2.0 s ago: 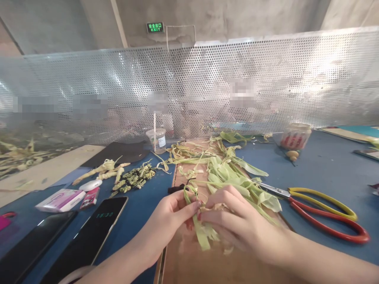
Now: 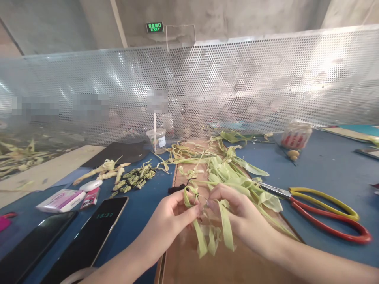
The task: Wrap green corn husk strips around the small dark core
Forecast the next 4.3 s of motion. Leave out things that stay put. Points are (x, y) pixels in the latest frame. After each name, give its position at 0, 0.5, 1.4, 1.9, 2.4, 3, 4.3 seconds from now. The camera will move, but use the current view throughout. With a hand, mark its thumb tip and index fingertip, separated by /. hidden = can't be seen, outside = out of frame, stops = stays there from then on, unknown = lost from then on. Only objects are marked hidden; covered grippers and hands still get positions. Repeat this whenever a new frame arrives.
small dark core with green corn husk strips: (204, 211) (202, 212) (200, 211) (202, 208) (202, 209) (195, 205) (199, 205)
left hand: (204, 205)/(202, 210) (200, 201)/(196, 207) (197, 201)/(199, 205) (199, 200)/(200, 205) (205, 205)/(204, 211) (203, 207)/(201, 214) (198, 200)/(198, 208)
right hand: (208, 206)/(213, 214) (213, 207)/(202, 205) (211, 205)/(205, 188) (206, 211)/(200, 197) (209, 214)/(200, 199) (210, 209)/(202, 197) (211, 223)/(192, 206)

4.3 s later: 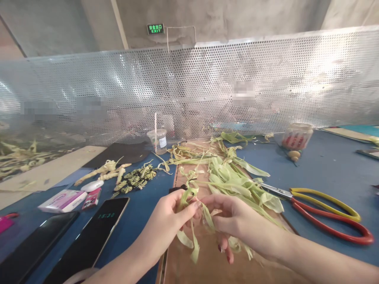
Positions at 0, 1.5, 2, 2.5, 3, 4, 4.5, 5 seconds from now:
small dark core with green corn husk strips: (200, 206) (195, 198) (197, 197) (200, 197) (201, 196) (201, 208) (199, 206) (200, 200)
left hand: (199, 200)/(199, 208) (191, 194)/(193, 210) (191, 191)/(200, 198) (194, 194)/(200, 195) (197, 202)/(200, 194) (201, 193)/(205, 209) (196, 200)/(195, 212) (197, 197)/(197, 202)
right hand: (212, 223)/(193, 207) (225, 198)/(211, 187) (215, 203)/(207, 190) (208, 210)/(204, 191) (211, 200)/(206, 189) (213, 217)/(199, 199) (210, 216)/(201, 189) (211, 203)/(205, 190)

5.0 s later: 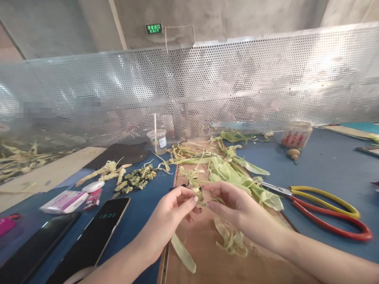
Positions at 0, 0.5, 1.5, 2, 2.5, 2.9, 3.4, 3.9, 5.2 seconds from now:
left hand: (197, 196)/(197, 201) (200, 200)/(199, 202) (198, 205)/(198, 196) (198, 199)/(198, 198) (197, 200)/(197, 193) (199, 205)/(198, 195) (201, 202)/(198, 196) (198, 199)/(200, 195) (195, 202)/(193, 195)
right hand: (210, 201)/(205, 189) (209, 202)/(202, 197) (208, 211)/(205, 215) (209, 215)/(203, 214) (210, 204)/(207, 211) (210, 204)/(203, 209) (209, 205)/(202, 209) (209, 208)/(202, 210) (210, 201)/(206, 202)

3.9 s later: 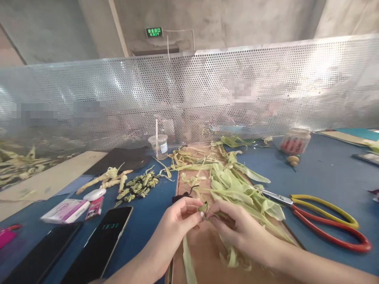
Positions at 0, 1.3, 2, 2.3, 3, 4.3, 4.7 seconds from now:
small dark core with green corn husk strips: (204, 210) (203, 212) (201, 209) (204, 213) (202, 209) (201, 214) (195, 208)
left hand: (204, 211)/(205, 206) (201, 214)/(198, 207) (201, 212)/(199, 204) (204, 209)/(202, 207) (201, 208)/(199, 205) (198, 209)/(199, 205) (188, 212)/(192, 201)
right hand: (215, 220)/(208, 222) (215, 213)/(211, 214) (213, 215)/(213, 219) (212, 221)/(208, 214) (220, 217)/(216, 229) (227, 193)/(222, 184) (225, 197)/(221, 185)

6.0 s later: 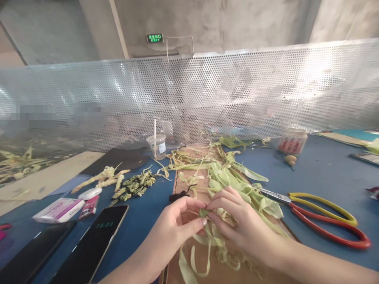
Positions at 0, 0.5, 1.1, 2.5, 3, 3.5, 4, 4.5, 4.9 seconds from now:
small dark core with green corn husk strips: (204, 215) (205, 215) (199, 207) (203, 208) (212, 194) (211, 194) (204, 206) (201, 208) (199, 219)
left hand: (207, 217)/(208, 209) (209, 218)/(206, 213) (199, 207)/(199, 210) (202, 209)/(207, 217) (179, 193)/(176, 209) (168, 190)/(166, 187) (188, 188)/(202, 206) (199, 209)/(199, 216) (201, 216)/(199, 224)
right hand: (213, 216)/(208, 216) (215, 211)/(211, 215) (218, 206)/(216, 206) (204, 206)/(204, 214) (220, 185)/(221, 196) (219, 186)/(220, 197) (209, 202)/(214, 216) (212, 204)/(207, 210) (212, 174)/(201, 181)

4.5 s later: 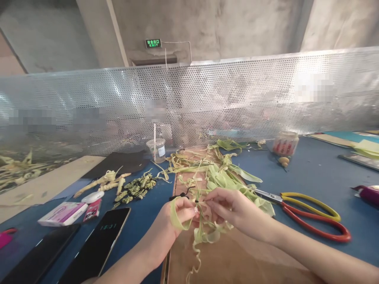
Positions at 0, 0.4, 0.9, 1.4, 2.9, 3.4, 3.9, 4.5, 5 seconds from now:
small dark core with green corn husk strips: (198, 208) (197, 218) (191, 216) (195, 214) (200, 196) (199, 204) (199, 203) (197, 206) (196, 207)
left hand: (197, 209)/(197, 215) (199, 216)/(197, 223) (190, 205)/(190, 208) (197, 210)/(197, 215) (184, 202)/(190, 206) (200, 217)/(197, 216) (201, 208)/(197, 211) (203, 212)/(196, 210) (200, 207)/(197, 209)
right hand: (209, 204)/(204, 210) (208, 177)/(199, 184) (196, 177)/(197, 180) (199, 207)/(200, 213) (206, 194)/(207, 203) (205, 200)/(203, 203) (202, 201)/(200, 207) (200, 206)/(200, 212) (200, 215)/(195, 210)

